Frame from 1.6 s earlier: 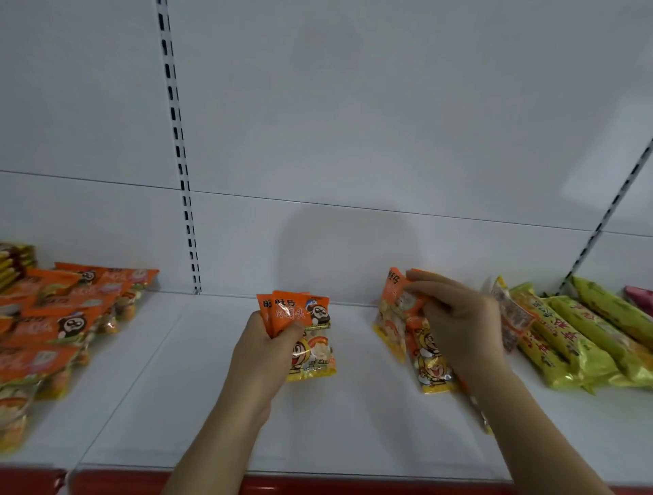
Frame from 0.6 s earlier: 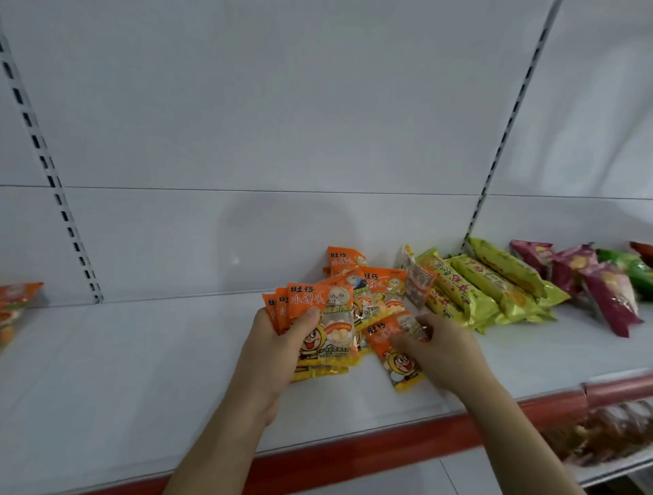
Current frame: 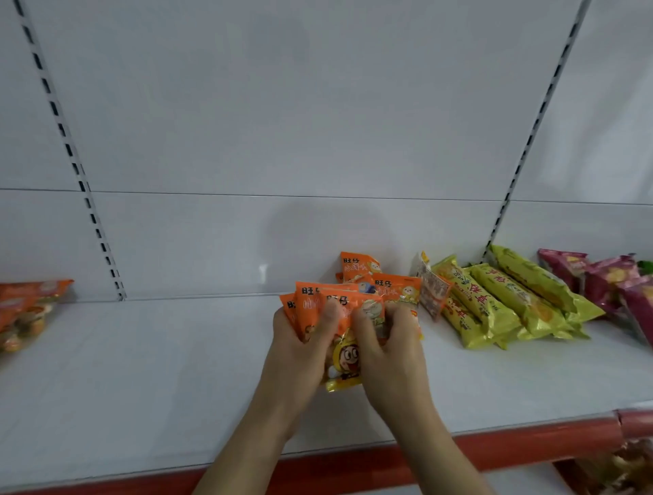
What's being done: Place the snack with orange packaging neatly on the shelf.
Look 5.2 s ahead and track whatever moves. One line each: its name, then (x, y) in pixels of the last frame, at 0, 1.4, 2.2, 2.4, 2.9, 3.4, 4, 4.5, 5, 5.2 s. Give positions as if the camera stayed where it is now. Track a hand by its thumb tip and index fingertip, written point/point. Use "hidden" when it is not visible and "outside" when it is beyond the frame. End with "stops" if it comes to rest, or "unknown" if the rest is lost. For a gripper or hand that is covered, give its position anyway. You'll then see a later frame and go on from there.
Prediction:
orange snack packet: (294, 327) (10, 365) outside hidden hidden hidden outside outside outside outside
orange snack packet: (314, 322) (45, 358) outside outside outside outside outside outside outside (43, 301)
orange snack packet: (352, 337) (26, 373) hidden hidden hidden outside (34, 319) (14, 323) stops
orange snack packet: (359, 291) (139, 351) (101, 309) (116, 307) (114, 305) (76, 298) (12, 285) stops
left hand: (339, 304)/(318, 304) (68, 332)/(67, 318) outside outside outside outside outside outside outside outside
right hand: (357, 307)/(365, 313) (118, 330)/(140, 345) (101, 302)/(96, 320) (110, 294)/(116, 311) (95, 283)/(132, 292) outside (105, 297)/(113, 324) (85, 283)/(118, 300) outside/(0, 314) (55, 290)/(74, 321)

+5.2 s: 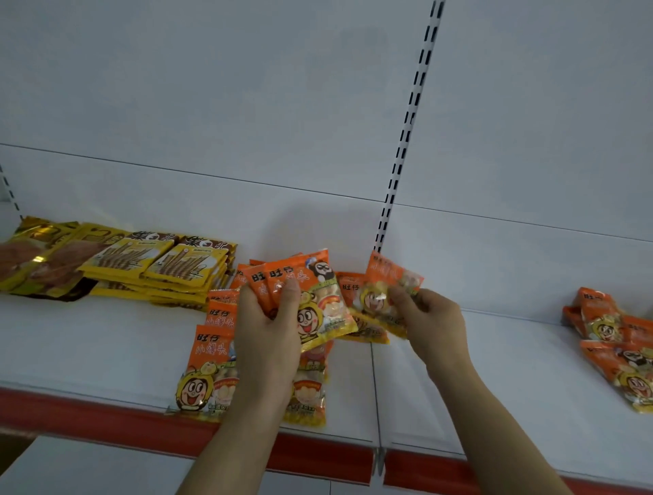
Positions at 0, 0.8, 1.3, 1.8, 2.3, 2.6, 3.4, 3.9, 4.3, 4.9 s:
orange snack packet: (263, 293) (302, 306) (312, 313) (370, 333) (362, 353) (385, 355) stops
orange snack packet: (313, 301) (351, 318) (361, 333) (363, 323) (365, 314) stops
orange snack packet: (388, 294) (370, 291) (359, 289) (359, 289) (359, 289) (359, 289) hidden hidden hidden hidden
orange snack packet: (624, 376) (624, 376) (624, 376) (624, 376) (624, 376) (624, 376) (632, 367) (596, 361) (582, 346) (575, 337)
orange snack packet: (648, 340) (648, 340) (648, 340) (648, 340) (648, 340) (648, 340) (648, 340) (646, 343) (640, 346) (568, 338)
left hand: (293, 273)/(289, 275) (332, 284)/(317, 280) (296, 283)/(297, 306) (359, 305)/(351, 314) (325, 329)/(325, 339) (398, 334)/(391, 323) (647, 372)/(613, 364) (594, 350)/(562, 332) (575, 336)/(564, 330) (606, 320)/(580, 315)
right hand: (393, 286)/(397, 314) (357, 304)/(371, 329) (367, 320)/(391, 336) (383, 317)/(386, 337) (377, 332)/(393, 343) (437, 343)/(448, 337) outside outside outside (631, 318)/(634, 318)

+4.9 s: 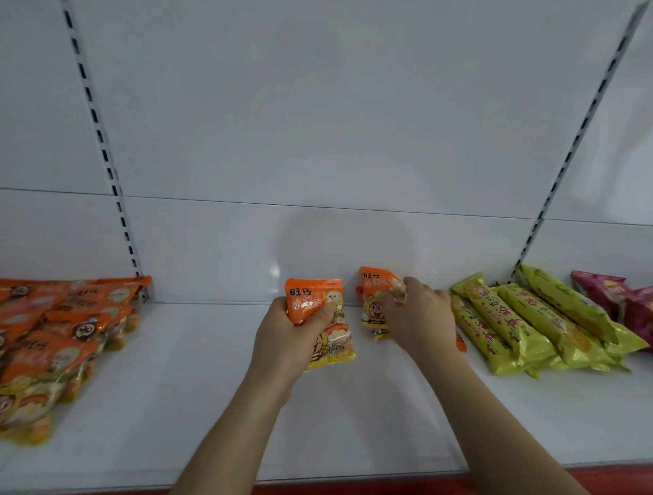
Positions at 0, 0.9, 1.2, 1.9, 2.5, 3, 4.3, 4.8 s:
orange snack packet: (324, 320) (295, 307) (298, 307) hidden hidden hidden hidden hidden
orange snack packet: (381, 301) (331, 312) (338, 315) (298, 306) (293, 322) hidden hidden hidden
orange snack packet: (457, 337) (457, 337) (422, 309) (332, 290) (333, 284) (315, 344) (83, 404) outside
orange snack packet: (382, 302) (382, 302) (382, 302) (382, 302) hidden hidden (193, 354) (13, 405)
left hand: (329, 299)/(316, 296) (336, 286)/(312, 279) (336, 291)/(318, 286) (329, 284)/(303, 280) (309, 296)/(289, 283) (305, 296)/(307, 297) (154, 344)/(135, 316) outside
right hand: (387, 292)/(402, 291) (356, 297)/(360, 284) (428, 328)/(426, 319) (326, 334)/(323, 300) (353, 295)/(360, 293) (321, 307)/(318, 277) (192, 343)/(190, 336) (28, 390)/(34, 398)

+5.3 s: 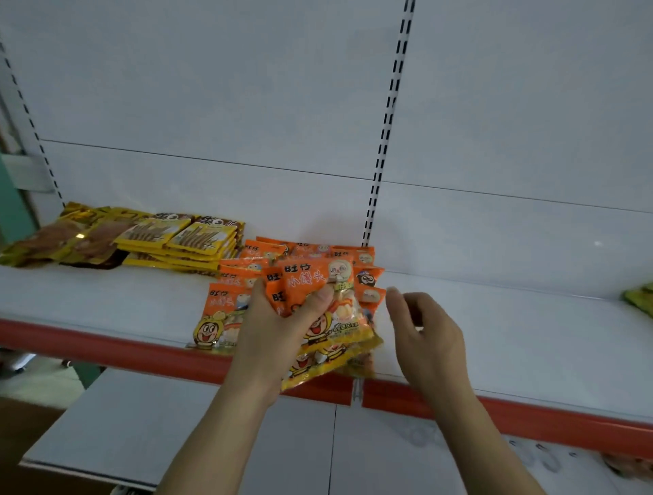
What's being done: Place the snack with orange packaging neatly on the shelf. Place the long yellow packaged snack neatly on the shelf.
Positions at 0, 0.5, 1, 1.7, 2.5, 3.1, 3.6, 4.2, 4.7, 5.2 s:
orange snack packet: hidden hidden hidden hidden (329, 224) (370, 247) (384, 262) (414, 310) stops
orange snack packet: hidden hidden hidden hidden (357, 257) (430, 255) (413, 277) stops
orange snack packet: hidden (419, 308) (368, 258) (396, 258) (397, 280) (407, 260) stops
orange snack packet: (326, 304) (438, 277) (424, 263) hidden hidden hidden hidden (406, 251) (406, 251) hidden
left hand: (333, 287)/(308, 265) (416, 275)/(408, 265) (362, 246)/(354, 237) (389, 241)/(376, 233) (353, 235)/(347, 228) (367, 220)/(368, 236) (376, 234)/(378, 250) (388, 263)/(387, 268) (420, 290)/(408, 273) outside/(637, 316)
right hand: (388, 289)/(388, 307) (450, 281)/(452, 293) (433, 264)/(431, 278) (425, 236)/(417, 266) (409, 276)/(424, 291) (437, 253)/(443, 268) (428, 262)/(439, 273) (426, 298)/(439, 318) (457, 306)/(472, 292) outside

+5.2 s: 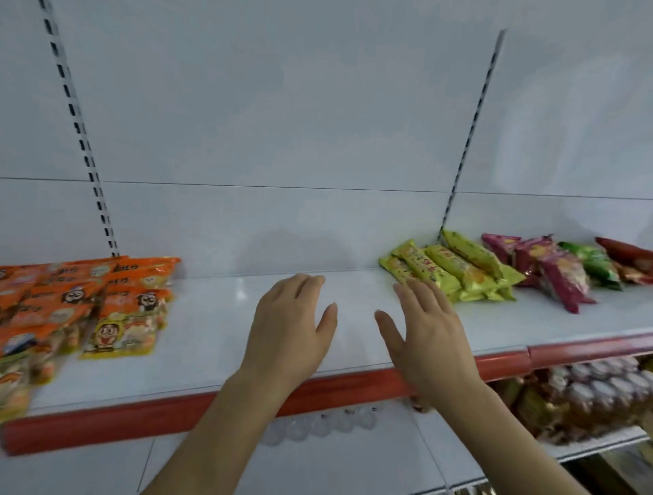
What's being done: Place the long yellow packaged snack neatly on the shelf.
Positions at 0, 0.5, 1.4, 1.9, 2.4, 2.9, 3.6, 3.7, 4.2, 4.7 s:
long yellow snack pack: (480, 257) (480, 257) (457, 230) (421, 253) (393, 259) (375, 277) (362, 271) (361, 271) (256, 274) (133, 270)
long yellow snack pack: (459, 270) (459, 270) (459, 268) (459, 266) (429, 250) (395, 269) (379, 268) (376, 267) (278, 266) (175, 265)
long yellow snack pack: (426, 267) (426, 267) (426, 267) (426, 267) (426, 267) (426, 267) (412, 249) (395, 253) (316, 256) (235, 287)
left hand: (330, 302)/(318, 281) (437, 283)/(425, 274) (456, 227)/(439, 226) (431, 241)/(416, 247) (398, 229)/(390, 251) (389, 236)/(390, 252) (377, 242)/(373, 250) (375, 241)/(374, 246) (282, 243)/(274, 245) (175, 240)/(164, 242)
right hand: (381, 311)/(398, 291) (486, 277)/(493, 264) (466, 252)/(463, 233) (449, 264)/(466, 266) (422, 241)/(423, 233) (383, 268)/(398, 251) (409, 252)/(410, 236) (391, 250)/(395, 252) (316, 235)/(316, 206) (252, 266)/(258, 285)

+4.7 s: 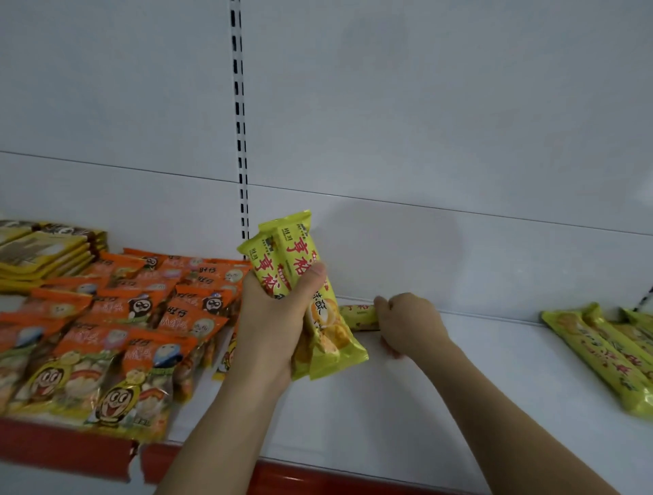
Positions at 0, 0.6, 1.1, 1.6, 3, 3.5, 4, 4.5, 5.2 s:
long yellow snack pack: (273, 296) (276, 297) (302, 303) (308, 296) (363, 329) (344, 329) stops
long yellow snack pack: (313, 294) (314, 294) (338, 299) (373, 296) (359, 308) stops
long yellow snack pack: (357, 317) (357, 303) (371, 293) stops
left hand: (321, 267)/(303, 263) (323, 264)/(303, 259) (357, 267)/(320, 261) (313, 251)/(307, 265) (361, 329)/(357, 313) (445, 343)/(428, 330) outside outside outside
right hand: (383, 298)/(386, 321) (359, 308)/(366, 290) (378, 258)/(371, 272) (395, 309)/(384, 284) (387, 350)/(390, 321) (492, 346)/(505, 316) outside outside outside

